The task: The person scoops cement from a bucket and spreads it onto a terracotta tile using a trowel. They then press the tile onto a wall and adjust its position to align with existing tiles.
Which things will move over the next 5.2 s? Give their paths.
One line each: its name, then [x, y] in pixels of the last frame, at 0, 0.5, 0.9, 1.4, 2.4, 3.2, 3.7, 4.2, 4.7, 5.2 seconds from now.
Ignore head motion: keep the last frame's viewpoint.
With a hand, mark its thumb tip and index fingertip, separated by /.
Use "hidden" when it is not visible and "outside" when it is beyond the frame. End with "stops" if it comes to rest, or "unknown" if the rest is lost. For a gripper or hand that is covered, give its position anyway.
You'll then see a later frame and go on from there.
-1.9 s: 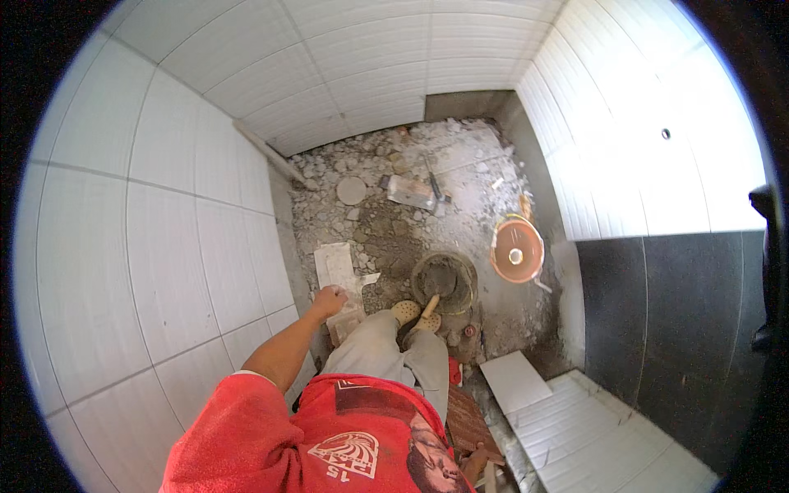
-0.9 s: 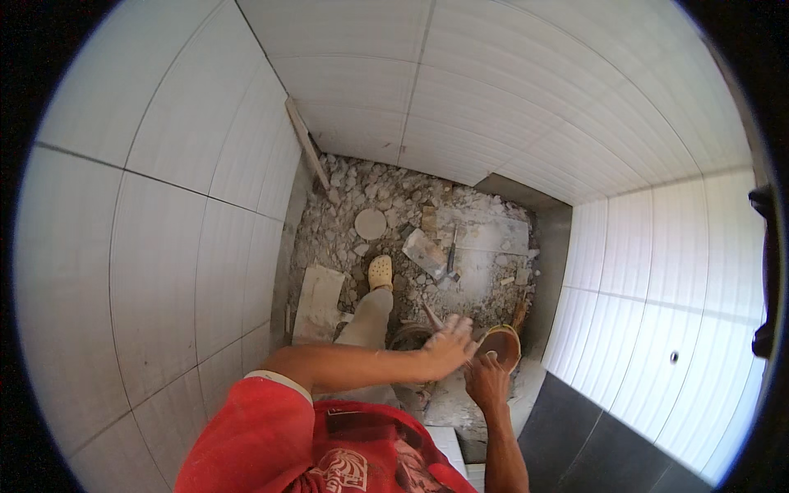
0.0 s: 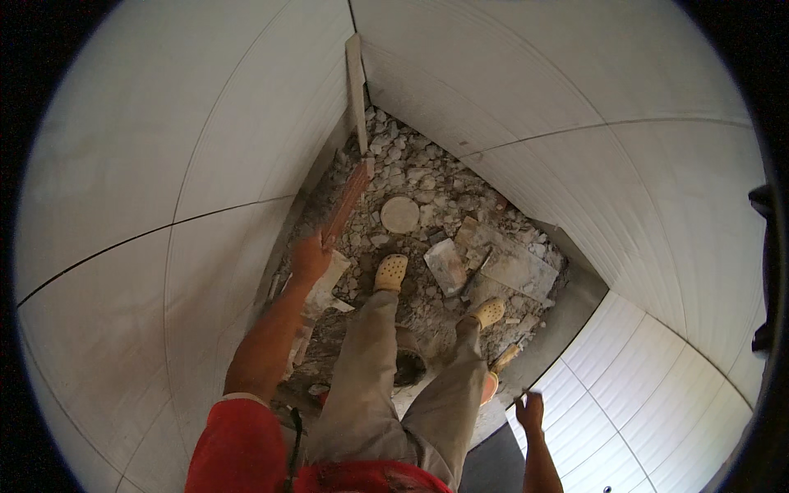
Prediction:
terracotta tile: [346, 206] [329, 207] [320, 200] [317, 195] [317, 202] [400, 234] [550, 308] [519, 307] stops
terracotta tile: [345, 206] [327, 206] [319, 201] [312, 194] [297, 201] [283, 175] stops
left hand: [333, 240]/[320, 232] [317, 232]/[303, 226] [299, 227]/[286, 217] [283, 226]/[275, 203] [283, 227]/[269, 211] [372, 238]/[354, 228] [535, 310]/[516, 306] [521, 289]/[507, 276] [527, 296]/[519, 282] [524, 293]/[522, 285]
right hand: [515, 398]/[523, 388] [523, 366]/[527, 360] [508, 356]/[510, 352] [510, 364]/[511, 360] [485, 373]/[485, 372] [482, 381]/[481, 377] [508, 352]/[494, 346] [513, 340]/[508, 335] [471, 340]/[464, 333] [376, 342]/[371, 335]

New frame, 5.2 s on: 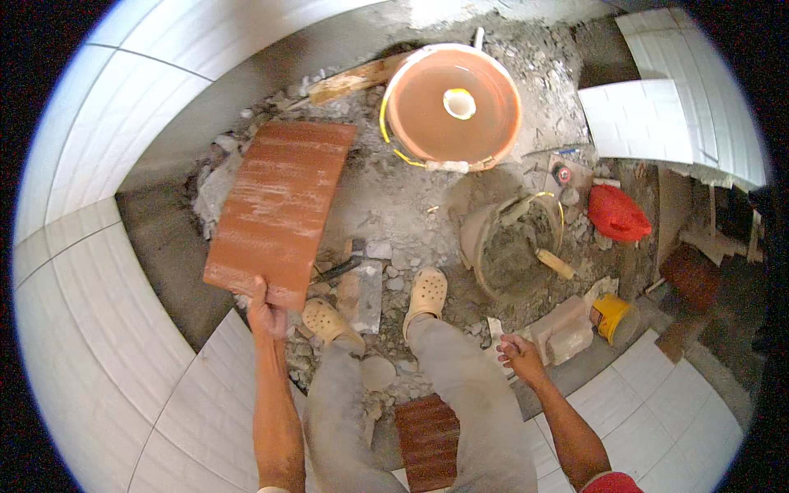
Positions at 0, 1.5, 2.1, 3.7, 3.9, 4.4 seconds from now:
terracotta tile: [281, 210] [294, 189] stops
red plastic bag: [616, 213] [621, 226] [572, 296] [542, 298] [538, 296] [555, 301]
left hand: [258, 278]/[259, 265] [253, 243]/[262, 240] [255, 236]/[261, 236] [230, 249]/[231, 254] [225, 258]/[225, 263] [249, 276]/[244, 276]
right hand: [502, 343]/[499, 339] [631, 253]/[633, 252] [574, 335]/[576, 329] [548, 300]/[544, 293] [540, 283]/[539, 275] [541, 290]/[542, 282]

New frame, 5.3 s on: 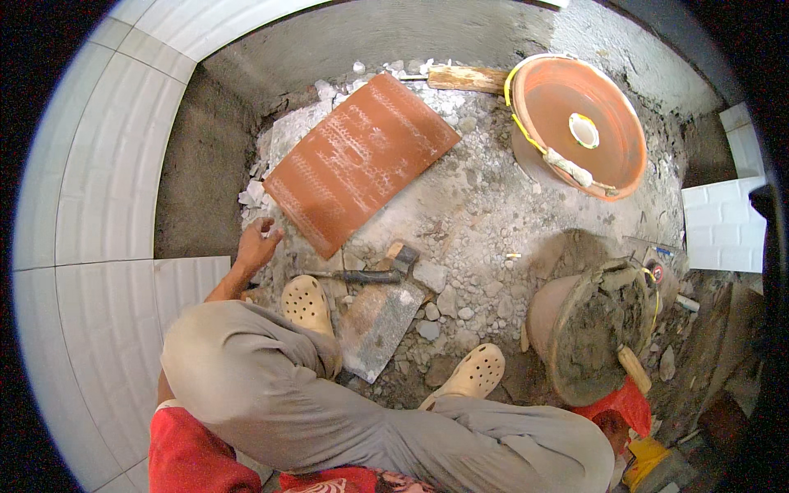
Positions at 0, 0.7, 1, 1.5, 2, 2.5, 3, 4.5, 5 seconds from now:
terracotta tile: [357, 163] [359, 165] [364, 169] [344, 149] [332, 146] [357, 166] [361, 166] [379, 176] [352, 169]
red plastic bag: [616, 409] [595, 433] [595, 433] [595, 433] [588, 406] [601, 430] stops
left hand: [279, 233]/[268, 222] [302, 216]/[304, 216] [298, 219]/[303, 218] [303, 198]/[307, 201] [277, 198]/[282, 204] [294, 218]/[296, 223] [296, 211]/[304, 219] [292, 204]/[311, 211] [281, 209]/[290, 212]
right hand: [607, 421]/[610, 416] [577, 247]/[565, 251] [566, 229]/[554, 234] [621, 453]/[625, 450] [587, 398]/[596, 390] [596, 421]/[602, 413] [658, 452]/[663, 443] [485, 226]/[486, 205] [638, 363]/[652, 349]

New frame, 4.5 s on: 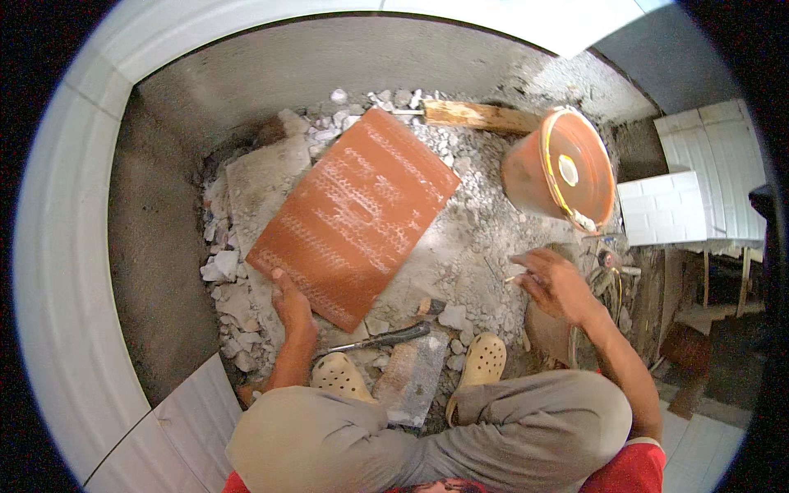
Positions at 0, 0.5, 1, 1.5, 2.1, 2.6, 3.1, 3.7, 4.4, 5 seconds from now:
terracotta tile: [354, 217] [308, 209] [360, 211] [360, 210] [360, 210] [360, 210] [360, 210] [360, 210] [360, 210] [349, 222]
trowel with wooden handle: hidden [606, 328] [610, 317] [609, 337] [594, 352] [586, 352] [579, 353] [595, 358] [577, 261] [401, 191]
left hand: [277, 270]/[291, 271] [262, 277]/[266, 276] [414, 231]/[398, 228] [557, 340]/[547, 338] [558, 340]/[551, 340] [556, 341]/[553, 340] [555, 339]/[549, 338] [503, 302]/[497, 293] [280, 304]/[263, 307] [298, 294]/[298, 293]
right hand: [529, 277]/[524, 257] [621, 334]/[627, 322] [613, 335]/[619, 322] [618, 348]/[622, 347] [600, 358]/[604, 355] [594, 356]/[597, 356] [590, 354]/[587, 360] [608, 375]/[604, 375] [598, 303]/[601, 284] [433, 223]/[430, 201]

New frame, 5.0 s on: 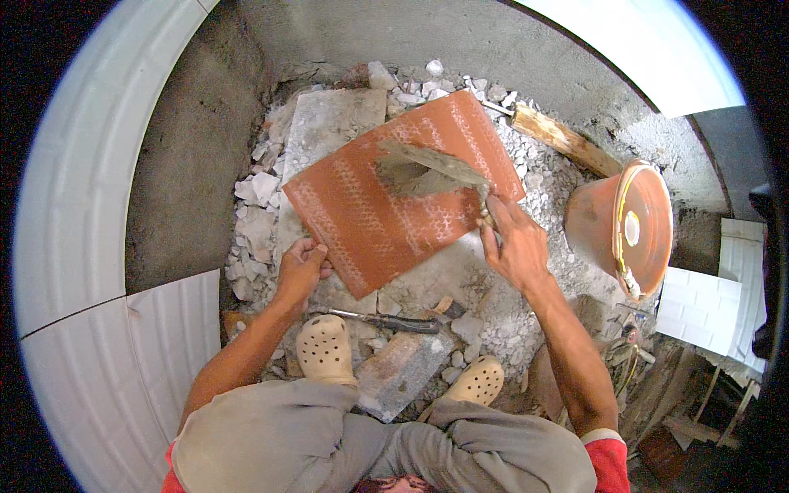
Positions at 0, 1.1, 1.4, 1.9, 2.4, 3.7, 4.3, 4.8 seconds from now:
trowel with wooden handle: [466, 180] [492, 215] [493, 199] [513, 219] [509, 213] [500, 202] [489, 159] [519, 180]
left hand: [323, 243]/[324, 243] [329, 239]/[335, 235] [329, 239]/[334, 235] [330, 239]/[336, 239] [341, 247]/[339, 245] [348, 253]/[340, 249] stops
right hand: [486, 224]/[492, 201] [506, 243]/[518, 245] [503, 223]/[512, 228] [527, 241]/[535, 255] [523, 235]/[535, 247] [512, 217]/[525, 231] [499, 178]/[510, 185] [530, 199]/[540, 219]

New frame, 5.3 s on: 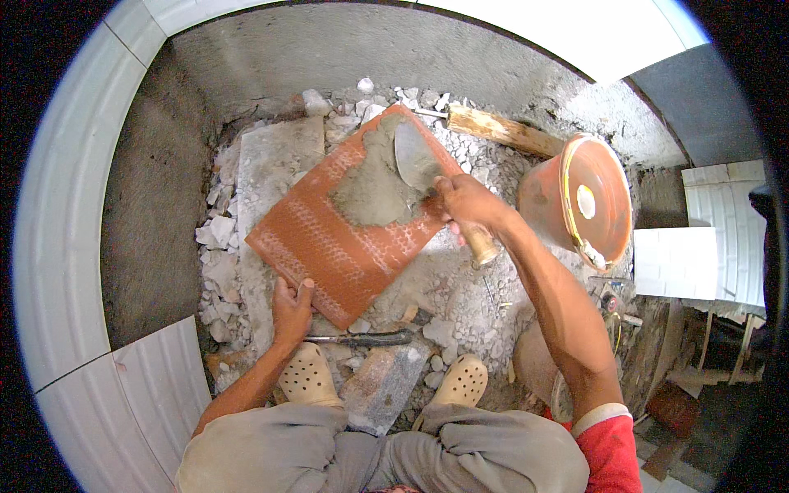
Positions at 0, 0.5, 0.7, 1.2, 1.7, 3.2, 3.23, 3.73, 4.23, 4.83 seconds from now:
trowel with wooden handle: [428, 175] [450, 197] [460, 208] [453, 192] [468, 224] [465, 221] [466, 222] [474, 244] [426, 236] [625, 375]
left hand: [309, 279]/[302, 276] [308, 280]/[299, 273] [306, 280]/[299, 275] [308, 280]/[299, 272] [307, 281]/[300, 272] [306, 279]/[298, 273] [306, 279]/[298, 272] [305, 278]/[298, 273] [307, 277]/[299, 271] [289, 272]/[278, 265]
right hand: [434, 181]/[444, 205] [464, 221]/[473, 229] [468, 226]/[483, 239] [469, 207]/[478, 225] [486, 236]/[496, 260] [473, 248]/[484, 252] [474, 247]/[484, 252] [498, 255]/[490, 275] [444, 254]/[441, 272] [627, 409]/[629, 409]

